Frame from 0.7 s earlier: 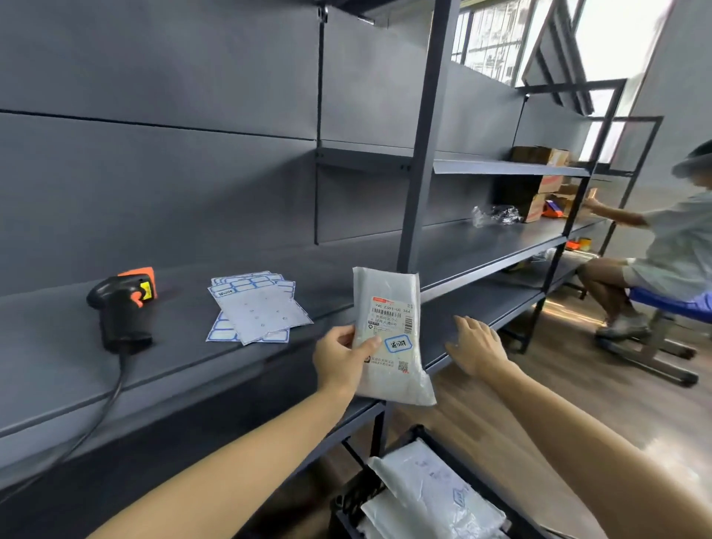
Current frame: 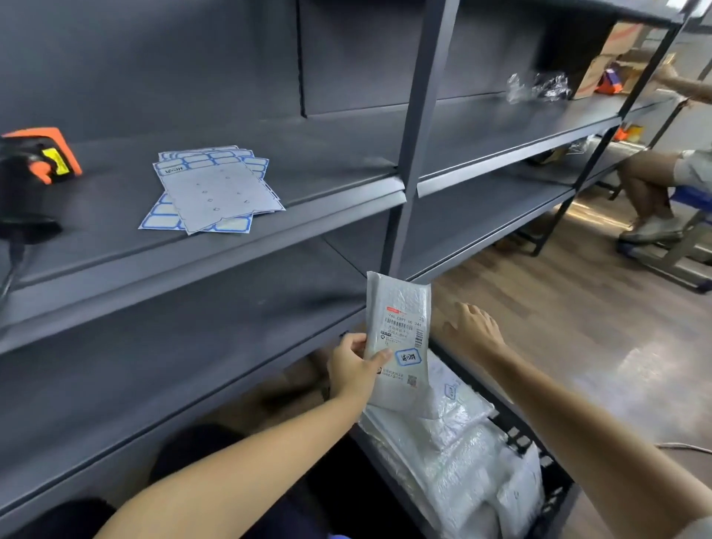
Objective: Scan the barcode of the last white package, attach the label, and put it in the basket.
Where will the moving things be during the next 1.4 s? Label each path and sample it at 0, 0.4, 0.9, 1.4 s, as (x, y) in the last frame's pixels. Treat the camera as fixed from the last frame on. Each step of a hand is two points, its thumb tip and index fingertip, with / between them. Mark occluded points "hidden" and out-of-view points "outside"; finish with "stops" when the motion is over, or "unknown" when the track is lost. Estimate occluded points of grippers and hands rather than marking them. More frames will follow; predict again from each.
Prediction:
white package with barcode and blue label: (398, 342) (409, 378) (479, 397) (492, 442)
left hand: (390, 351)/(373, 338) (402, 384)/(385, 375) (410, 379)/(400, 363) (406, 385)/(402, 368)
right hand: (447, 321)/(454, 305) (421, 341)/(417, 356) (476, 387)/(499, 384) (493, 428)/(529, 441)

